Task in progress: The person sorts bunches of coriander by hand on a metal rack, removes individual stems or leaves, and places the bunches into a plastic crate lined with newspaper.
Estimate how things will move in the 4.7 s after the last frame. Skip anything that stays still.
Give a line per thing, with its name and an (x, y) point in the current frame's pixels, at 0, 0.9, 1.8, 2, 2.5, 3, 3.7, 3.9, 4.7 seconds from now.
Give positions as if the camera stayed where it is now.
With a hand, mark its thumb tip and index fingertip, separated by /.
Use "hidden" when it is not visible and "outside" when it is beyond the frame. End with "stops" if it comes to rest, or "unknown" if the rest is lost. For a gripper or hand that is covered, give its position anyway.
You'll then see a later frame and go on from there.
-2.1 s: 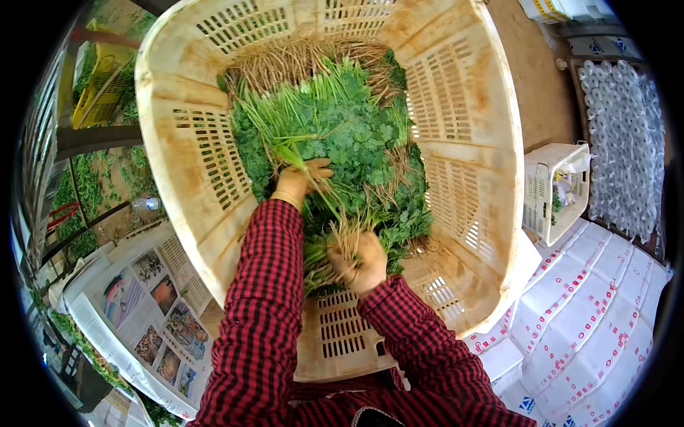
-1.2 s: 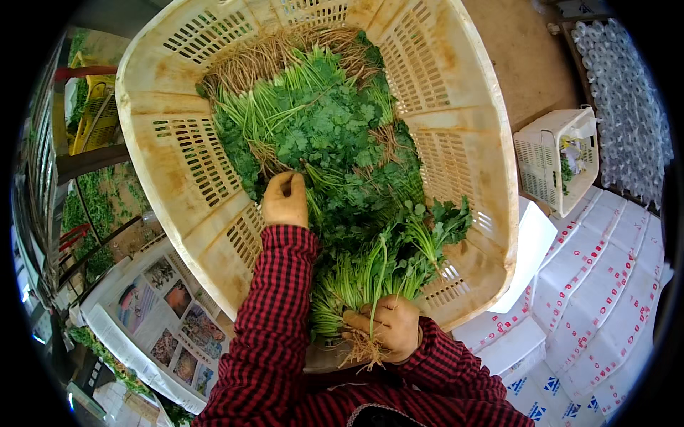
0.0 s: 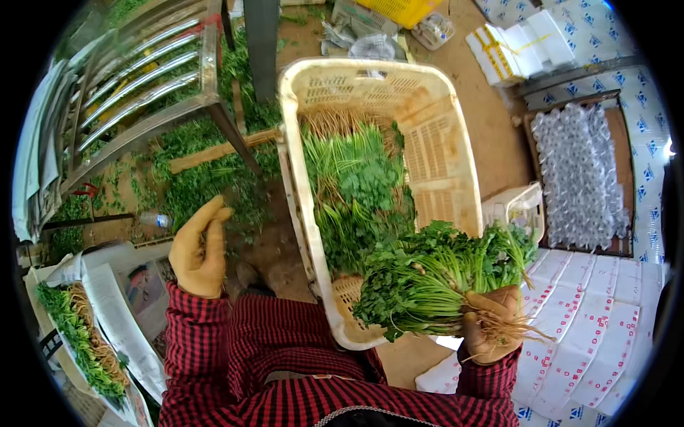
large bunch of coriander with roots: (440, 286) (192, 132) (181, 160) (178, 151) (155, 153) (157, 162) (164, 146) stops
small sprig of coriander: hidden hidden hidden hidden hidden hidden outside (227, 7) hidden
left hand: (217, 222)/(216, 200) (92, 148)/(113, 118) (92, 159)/(110, 145) (105, 152)/(105, 137) (63, 126)/(56, 93) (148, 76)/(157, 65) (151, 78)/(160, 69) (150, 80)/(159, 69) (140, 126)/(147, 85)
right hand: (461, 311)/(472, 299) (157, 51)/(157, 50) (137, 90)/(189, 67) (128, 98)/(175, 64) (131, 111)/(167, 54) (177, 65)/(198, 61) outside outside (163, 44)/(180, 25)

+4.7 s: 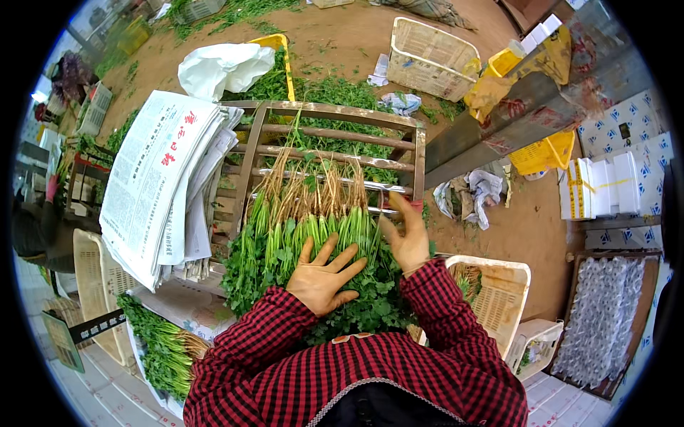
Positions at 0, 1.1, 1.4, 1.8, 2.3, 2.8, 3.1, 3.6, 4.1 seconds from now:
left hand: (354, 295)/(362, 259) (358, 294)/(367, 264) (360, 296)/(367, 265) (361, 293)/(368, 263) (362, 294)/(370, 264) (263, 242)/(248, 220) (256, 228)/(250, 211) (268, 202)/(262, 189) (243, 217)/(241, 201)
right hand: (382, 220)/(394, 195) (337, 170)/(341, 138) (305, 198)/(312, 191) (321, 196)/(323, 181) (335, 159)/(337, 135) (297, 199)/(287, 188) (297, 201)/(288, 195) (295, 205)/(286, 197) (300, 193)/(290, 175)

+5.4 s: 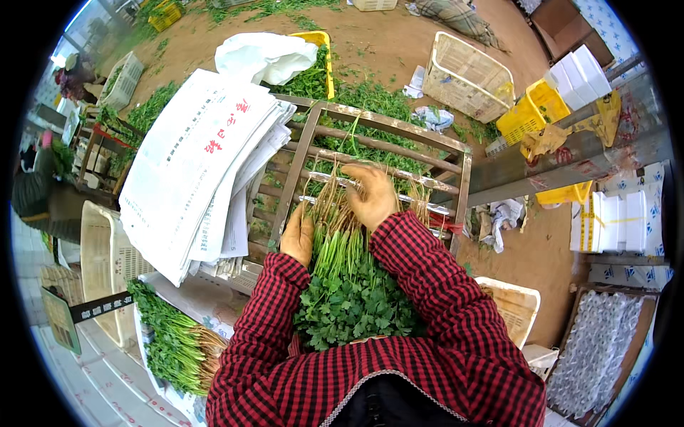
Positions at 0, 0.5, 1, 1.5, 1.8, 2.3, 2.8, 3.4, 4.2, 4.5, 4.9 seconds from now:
large bunch of coriander with roots: (344, 262) (349, 264) (362, 267) (371, 276) (366, 279) (371, 275) (366, 284) (387, 246) (400, 142) (346, 237) (355, 241)
left hand: (307, 219)/(300, 200) (293, 218)/(290, 198) (337, 227)/(327, 199) (356, 239)/(342, 203) (362, 250)/(339, 201) (366, 263)/(338, 208) (338, 239)/(310, 199) (263, 277)/(263, 260) (317, 290)/(331, 215) (304, 253)/(298, 234) (296, 271)/(300, 239)
right hand: (350, 187)/(346, 172) (373, 160)/(374, 161) (386, 241)/(411, 225) (376, 211)/(379, 186) (350, 211)/(349, 183) (355, 204)/(356, 194) (358, 227)/(356, 212) (458, 203)/(454, 186) (458, 145)/(437, 103) (337, 312)/(333, 304) (386, 343)/(376, 335)

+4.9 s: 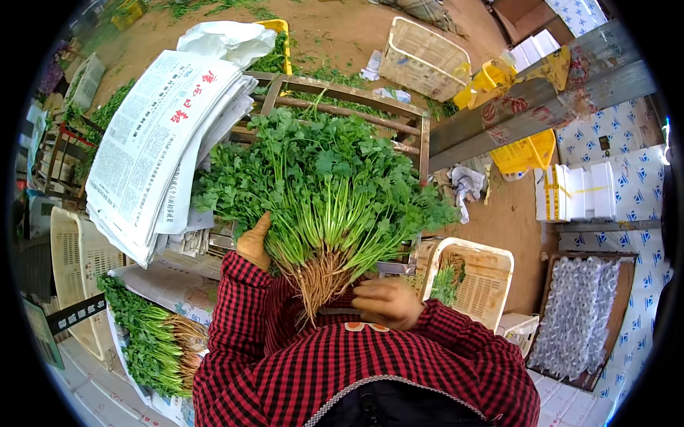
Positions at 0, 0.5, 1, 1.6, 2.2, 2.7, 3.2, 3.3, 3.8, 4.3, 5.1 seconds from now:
large bunch of coriander with roots: (321, 208) (317, 204) (314, 184) (320, 186) (317, 187) (314, 175) (319, 175) (321, 177) (319, 184) (315, 182) (325, 177)
left hand: (264, 247)/(266, 212) (262, 238)/(273, 202) (267, 232)/(267, 206) (249, 205)/(241, 197) (259, 226)/(232, 210) (280, 224)/(246, 202) (280, 221)/(252, 198) (277, 221)/(252, 197) (287, 207)/(239, 198) (303, 197)/(248, 183) (300, 197)/(244, 186)
right hand: (366, 307)/(354, 299) (355, 198)/(384, 195) (368, 177)/(395, 167) (379, 181)/(390, 165) (336, 242)/(328, 219) (292, 224)/(300, 214) (308, 223)/(320, 216) (300, 233)/(314, 228) (335, 227)/(342, 219) (353, 175)/(376, 165) (335, 200)/(355, 159)

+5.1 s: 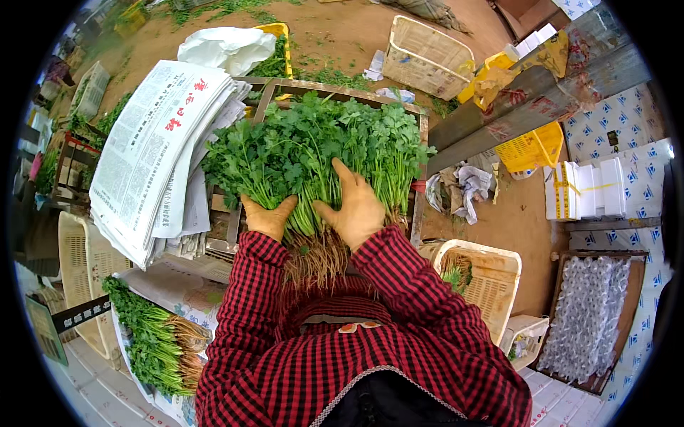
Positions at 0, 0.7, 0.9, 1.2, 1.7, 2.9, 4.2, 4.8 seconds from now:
left hand: (296, 199)/(241, 190) (274, 203)/(238, 195) (271, 203)/(240, 197) (267, 205)/(241, 194) (261, 207)/(247, 198) (318, 232)/(314, 190) (311, 197)/(320, 172) (319, 177)/(322, 157)
right hand: (328, 202)/(348, 160) (357, 189)/(368, 156) (354, 192)/(369, 154) (303, 216)/(297, 191) (323, 248)/(330, 246) (377, 171)/(364, 175) (351, 241)/(351, 237) (347, 210)/(352, 196)

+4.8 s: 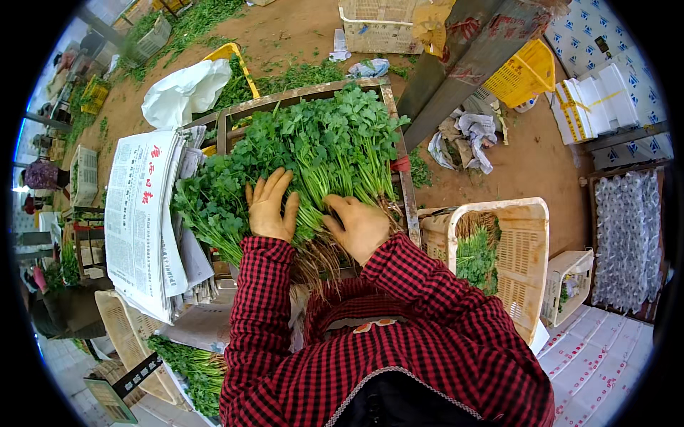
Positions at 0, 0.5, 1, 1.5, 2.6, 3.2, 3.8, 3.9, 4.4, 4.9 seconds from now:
large bunch of coriander with roots: (305, 179) (301, 178) (297, 179) (302, 179) (302, 185) (307, 180) (307, 180) (308, 180) (306, 188) (307, 196)
left hand: (292, 194)/(288, 173) (281, 200)/(283, 178) (290, 211)/(278, 180) (291, 210)/(298, 183) (281, 215)/(277, 174) (328, 203)/(332, 171) (341, 194)/(340, 169) (342, 192)/(340, 167) (344, 190)/(339, 165) (313, 195)/(304, 159)
right hand: (330, 217)/(330, 201) (339, 209)/(345, 181) (341, 199)/(353, 171) (325, 222)/(320, 204) (326, 246)/(333, 244) (337, 222)/(340, 210) (381, 193)/(389, 184) (380, 183)/(392, 164) (358, 268)/(372, 256) (394, 240)/(395, 226)

